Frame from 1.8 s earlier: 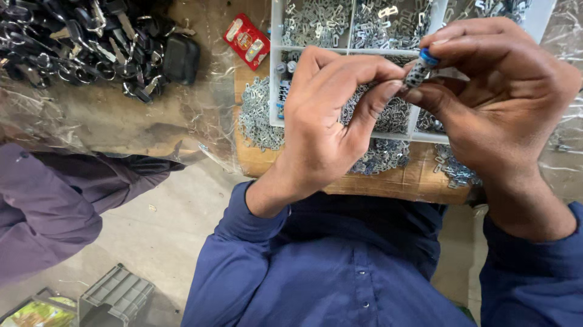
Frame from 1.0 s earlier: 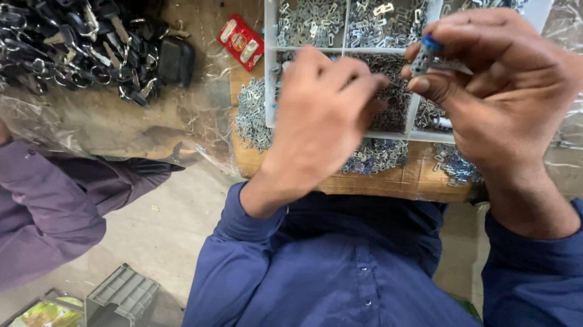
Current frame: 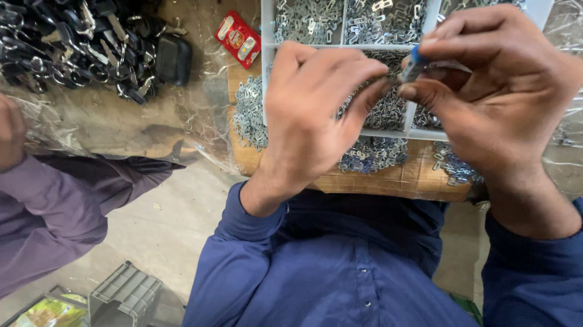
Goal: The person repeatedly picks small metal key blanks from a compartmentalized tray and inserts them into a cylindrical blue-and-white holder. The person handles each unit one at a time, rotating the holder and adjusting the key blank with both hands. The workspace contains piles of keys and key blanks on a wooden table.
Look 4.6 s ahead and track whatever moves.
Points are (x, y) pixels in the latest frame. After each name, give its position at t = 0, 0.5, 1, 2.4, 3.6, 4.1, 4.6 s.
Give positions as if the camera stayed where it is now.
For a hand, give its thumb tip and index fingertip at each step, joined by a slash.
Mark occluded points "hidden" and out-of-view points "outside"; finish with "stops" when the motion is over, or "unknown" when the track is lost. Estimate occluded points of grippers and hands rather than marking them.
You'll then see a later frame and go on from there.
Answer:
silver lock cylinder with blue cap: (413, 65) (419, 74) (418, 62) (432, 55) (526, 176) (431, 242) (447, 213)
left hand: (387, 86)/(382, 71) (394, 82)/(386, 73) (384, 88)/(381, 79) (391, 82)/(389, 72) (508, 112)/(518, 100) unknown
right hand: (410, 80)/(429, 61) (408, 83)/(441, 60) (409, 75)/(438, 44) (415, 75)/(450, 37) (496, 189)/(543, 169) (417, 248)/(441, 235) (432, 223)/(458, 212)

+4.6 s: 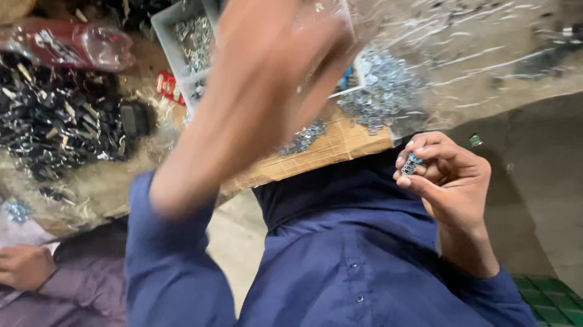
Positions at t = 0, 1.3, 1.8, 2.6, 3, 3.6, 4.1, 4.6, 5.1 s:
silver lock cylinder with blue cap: (411, 164) (387, 182) (354, 193) (344, 190) (352, 190) (333, 225) (344, 195) (344, 196) (330, 199)
left hand: (319, 82)/(316, 74) (300, 189)/(302, 174) (296, 190)/(296, 172) (280, 188)/(275, 183) (292, 175)/(286, 172) (329, 220)/(318, 203) (289, 191)/(282, 187) (326, 202)/(322, 190) (308, 209)/(303, 197)
right hand: (404, 180)/(418, 159) (384, 195)/(393, 163) (354, 203)/(354, 179) (345, 201)/(343, 177) (352, 203)/(352, 176) (344, 230)/(333, 206) (347, 207)/(344, 181) (348, 207)/(343, 181) (333, 215)/(327, 192)

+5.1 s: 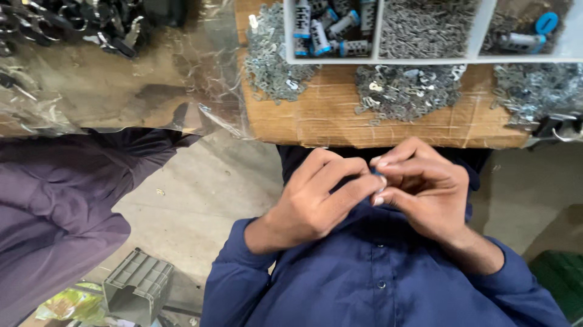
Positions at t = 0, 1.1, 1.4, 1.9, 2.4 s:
silver lock cylinder with blue cap: (378, 178) (411, 165) (401, 194) (414, 176) (423, 175)
left hand: (363, 189)/(375, 179) (407, 174)/(409, 167) (382, 195)/(402, 175) (330, 151)/(332, 130) (413, 175)/(422, 168)
right hand: (374, 195)/(379, 170) (409, 180)/(417, 153) (400, 203)/(405, 182) (406, 187)/(417, 161) (416, 189)/(430, 161)

